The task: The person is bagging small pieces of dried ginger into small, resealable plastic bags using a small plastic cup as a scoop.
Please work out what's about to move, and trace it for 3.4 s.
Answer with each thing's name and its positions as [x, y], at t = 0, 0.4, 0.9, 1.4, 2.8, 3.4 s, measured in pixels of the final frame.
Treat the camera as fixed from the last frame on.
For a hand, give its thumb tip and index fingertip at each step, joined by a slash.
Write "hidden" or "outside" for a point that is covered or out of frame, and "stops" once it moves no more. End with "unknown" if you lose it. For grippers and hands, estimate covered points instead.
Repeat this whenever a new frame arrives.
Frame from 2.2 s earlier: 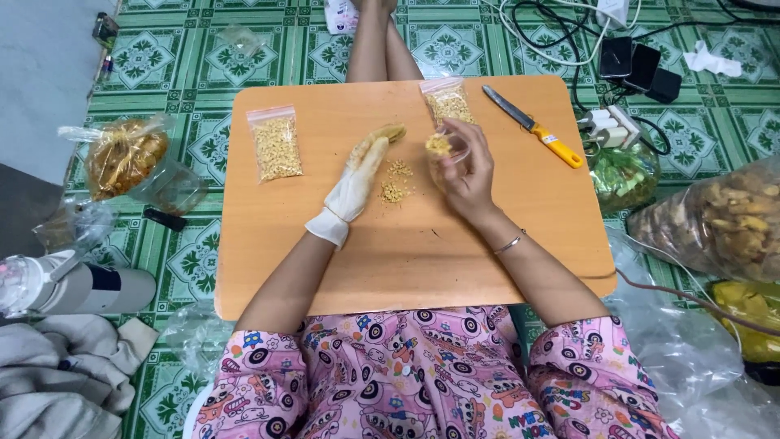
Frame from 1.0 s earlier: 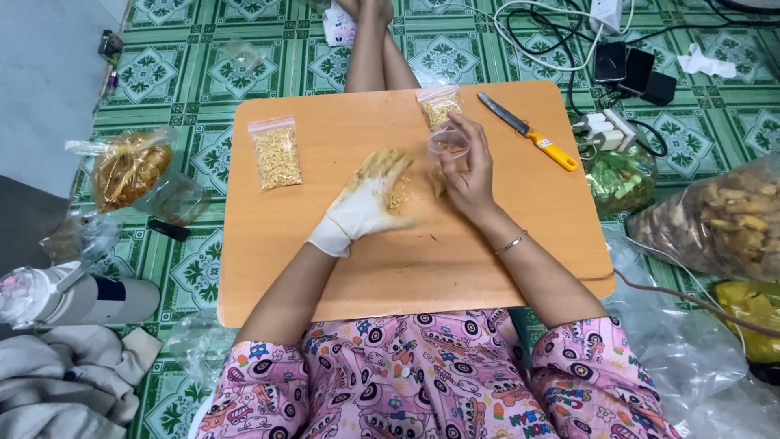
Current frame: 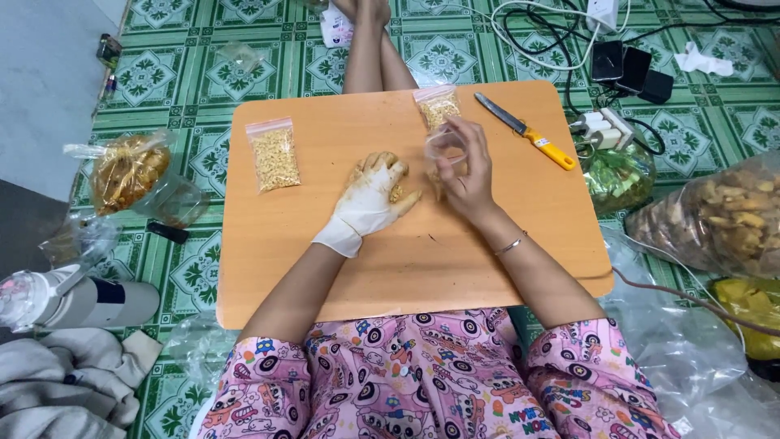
partly filled clear zip bag: [442, 159] [438, 159] [438, 157] [418, 175] [409, 179] [408, 177]
small pile of ginger pieces: [397, 191] [402, 192] [388, 182] [376, 173] [383, 154] [385, 155]
left hand: [416, 197]/[404, 175] [411, 195]/[400, 189] [408, 194]/[397, 191] [391, 167]/[388, 179] [369, 129]/[377, 124] [378, 135]/[375, 124]
right hand: [437, 160]/[448, 115] [432, 158]/[438, 122] [429, 161]/[436, 123] [405, 189]/[409, 149] [392, 196]/[396, 157] [390, 192]/[396, 154]

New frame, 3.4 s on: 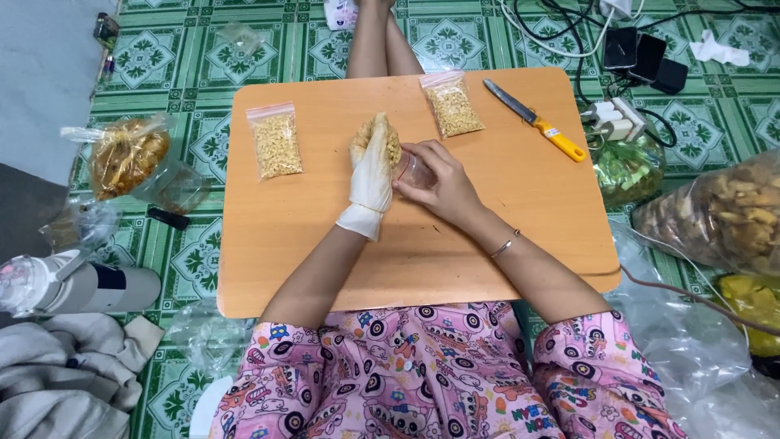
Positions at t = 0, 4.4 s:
partly filled clear zip bag: [414, 171] [447, 161]
left hand: [383, 127]/[381, 116] [379, 123]/[395, 93]
right hand: [396, 185]/[402, 147] [476, 131]/[462, 108]

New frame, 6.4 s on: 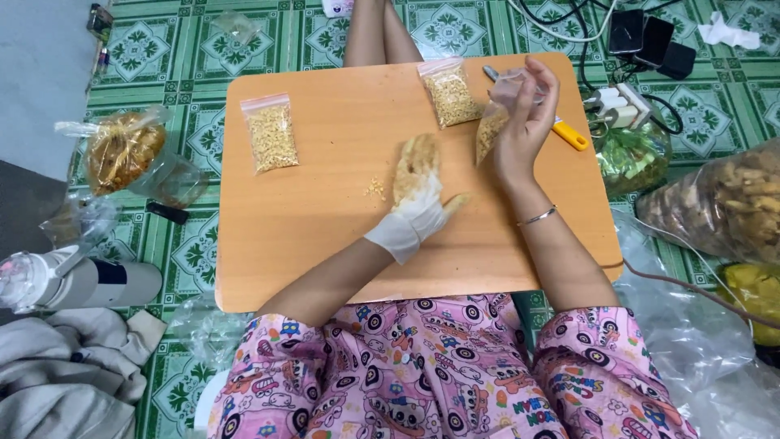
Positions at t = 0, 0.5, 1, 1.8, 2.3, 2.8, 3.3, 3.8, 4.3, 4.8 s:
partly filled clear zip bag: [498, 117] [489, 122] [486, 124] [469, 130] [467, 132] [457, 131] [423, 165] [427, 162] [427, 164] [436, 149]
left hand: [466, 197]/[433, 145] [409, 217]/[369, 145] [420, 187]/[419, 138] [407, 201]/[400, 157] [395, 206]/[399, 169] [394, 193]/[393, 173] [383, 194]/[385, 181] [409, 175]/[419, 154] [413, 173]/[414, 158] [396, 204]/[377, 143]
right hand: [527, 84]/[527, 61] [513, 86]/[514, 65] [507, 89]/[509, 69] [471, 108]/[478, 84] [471, 109]/[477, 85] [434, 134]/[451, 95] [414, 189]/[410, 143] [413, 187]/[407, 138] [413, 187]/[407, 141] [420, 167]/[421, 123]

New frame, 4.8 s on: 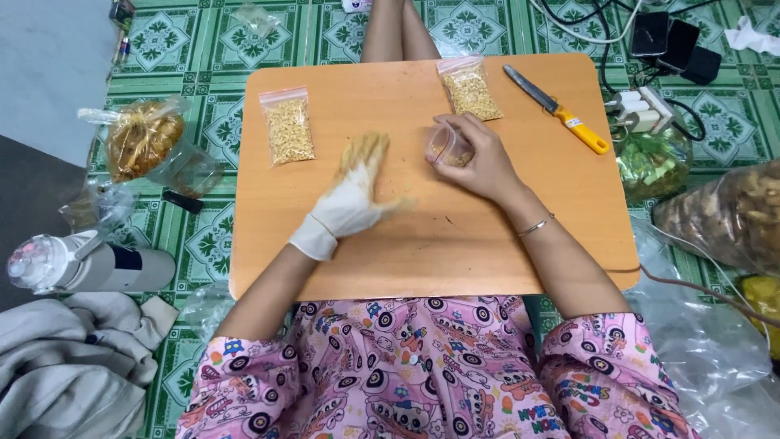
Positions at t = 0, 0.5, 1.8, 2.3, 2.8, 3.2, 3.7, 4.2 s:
left hand: [407, 202]/[390, 140] [413, 198]/[412, 169] [413, 196]/[412, 180] [415, 190]/[414, 181] [423, 158]/[430, 144] [427, 161]/[429, 143] [396, 204]/[401, 158] [402, 188]/[403, 174]
right hand: [433, 166]/[436, 121] [433, 167]/[436, 120] [429, 170]/[432, 125] [429, 180]/[428, 133] stops

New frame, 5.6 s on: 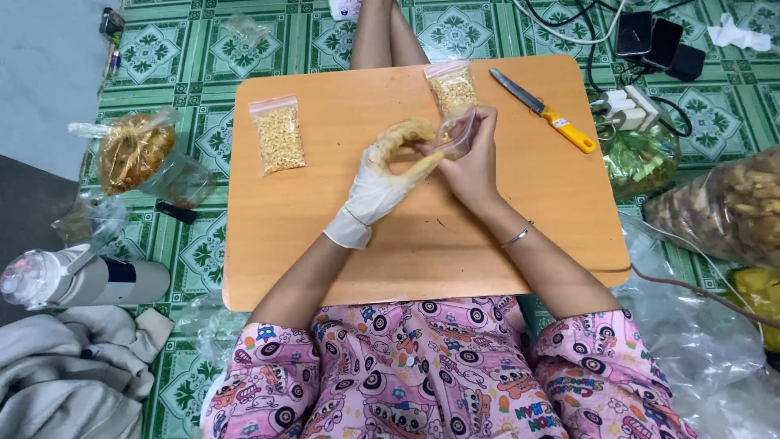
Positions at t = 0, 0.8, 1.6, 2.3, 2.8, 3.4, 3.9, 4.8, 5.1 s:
partly filled clear zip bag: [453, 137] [356, 135] [338, 150] stops
full zip bag of ginger pieces: [452, 90] [450, 100] [421, 139] [417, 152] [419, 149] [422, 146] [422, 145] [429, 142] [434, 141]
left hand: [442, 164]/[431, 130] [324, 101]/[326, 98] [401, 144]/[402, 133] [415, 177]/[413, 169] [412, 171]/[414, 166] [413, 170]/[412, 165] [411, 168]/[413, 165] [419, 173]/[418, 170] [421, 171]/[413, 179]
right hand: [423, 148]/[466, 116] [439, 130]/[454, 109] [429, 165]/[420, 114] [411, 187]/[428, 180] [416, 185]/[419, 180] [417, 182]/[418, 179] [418, 180]/[418, 178] [422, 178]/[429, 180] [420, 166]/[439, 177]

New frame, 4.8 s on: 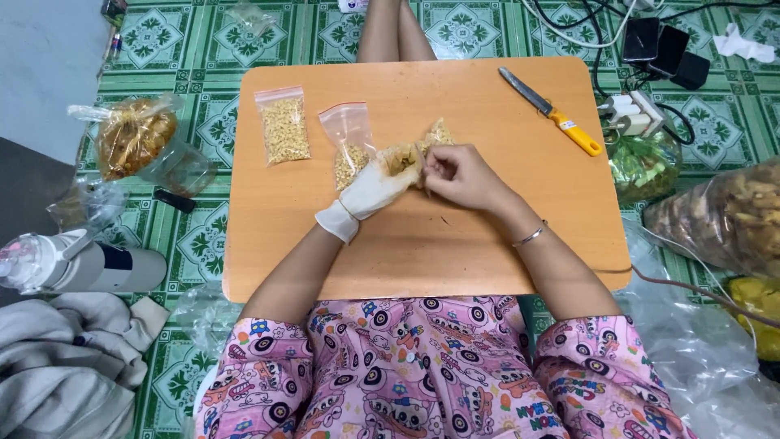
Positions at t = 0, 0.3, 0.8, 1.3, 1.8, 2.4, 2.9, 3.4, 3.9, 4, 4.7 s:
full zip bag of ginger pieces: [435, 141] [441, 140] [438, 141] [436, 139] [423, 148] [431, 154] [444, 149] [432, 126] [457, 142] [460, 141] [471, 135]
left hand: [423, 172]/[423, 169] [426, 170]/[417, 178] [424, 157]/[420, 167] [420, 163]/[414, 168] [447, 196]/[425, 122] [429, 166]/[413, 131] [431, 170]/[415, 150] [428, 152]/[407, 126] [449, 172]/[424, 131] [448, 182]/[422, 126] [441, 194]/[421, 133]
right hand: [426, 177]/[433, 179] [425, 165]/[443, 177] [426, 159]/[441, 178] [439, 152]/[455, 171] [428, 156]/[447, 168] [433, 186]/[430, 143] [459, 170]/[454, 117] [453, 124]/[446, 125] [477, 107]/[471, 105] [480, 107]/[477, 103] [477, 108]/[481, 93]

